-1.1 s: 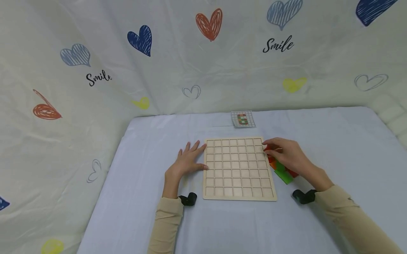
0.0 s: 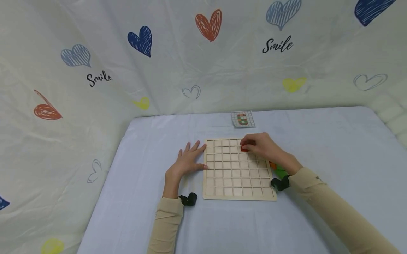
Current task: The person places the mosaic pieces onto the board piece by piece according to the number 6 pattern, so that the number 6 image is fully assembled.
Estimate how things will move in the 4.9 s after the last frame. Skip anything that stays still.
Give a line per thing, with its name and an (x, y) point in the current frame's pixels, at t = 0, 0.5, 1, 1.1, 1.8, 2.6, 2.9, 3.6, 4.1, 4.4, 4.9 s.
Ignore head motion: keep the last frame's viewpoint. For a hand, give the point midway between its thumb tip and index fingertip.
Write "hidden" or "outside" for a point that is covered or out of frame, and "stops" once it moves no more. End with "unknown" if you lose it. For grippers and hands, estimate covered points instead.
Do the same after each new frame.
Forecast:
right hand: (248, 147) (245, 148) (249, 148) (251, 148) (267, 151) (278, 154) (278, 154) (274, 154) (274, 153) (275, 152) (278, 152)

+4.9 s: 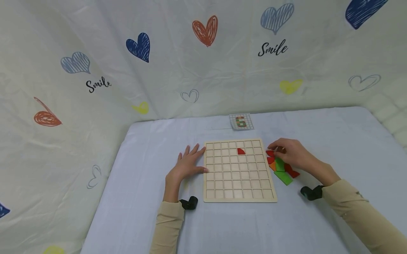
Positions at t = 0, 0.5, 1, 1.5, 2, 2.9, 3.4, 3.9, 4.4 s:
orange square tile: (279, 150) (280, 152) (280, 150) (277, 148) (266, 144) (244, 149) (235, 151) stops
right hand: (277, 153) (284, 151) (283, 151) (281, 148) (272, 145) (250, 149) (241, 152) (239, 152) (245, 151)

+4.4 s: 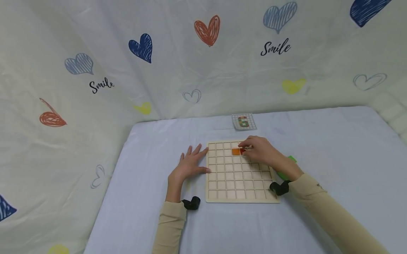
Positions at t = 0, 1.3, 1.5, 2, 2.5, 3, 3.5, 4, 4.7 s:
red quarter-circle tile: (273, 153) (273, 153) (273, 153) (273, 153) (273, 152) (273, 148) (267, 149) (253, 150) (234, 151)
right hand: (247, 151) (276, 153) (278, 154) (278, 155) (277, 155) (277, 152) (271, 148) (257, 148) (239, 150)

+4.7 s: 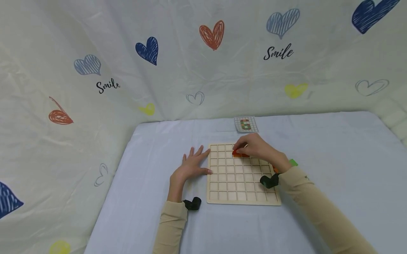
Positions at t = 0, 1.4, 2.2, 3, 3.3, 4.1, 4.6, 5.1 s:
right hand: (241, 151) (233, 154) (251, 152) (276, 160) (281, 164) (286, 168) (290, 175) (287, 170)

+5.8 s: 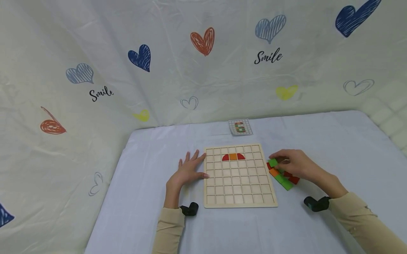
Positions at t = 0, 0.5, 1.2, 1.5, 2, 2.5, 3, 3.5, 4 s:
green square tile: (273, 163) (266, 162) (256, 160) (250, 161) (242, 161) (232, 163) (225, 164) stops
right hand: (278, 164) (272, 163) (261, 162) (256, 162) (248, 163) (237, 163) (230, 166) (230, 167) (232, 164)

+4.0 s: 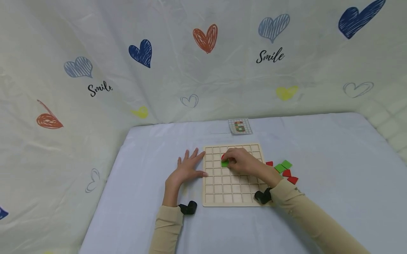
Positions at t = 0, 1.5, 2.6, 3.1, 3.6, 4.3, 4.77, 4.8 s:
orange square tile: (273, 172) (273, 172) (273, 172) (274, 171) (274, 170) (276, 168) (270, 166) (269, 166)
right hand: (232, 163) (270, 165) (282, 168) (279, 174) (279, 172) (276, 171) (274, 167) (274, 167)

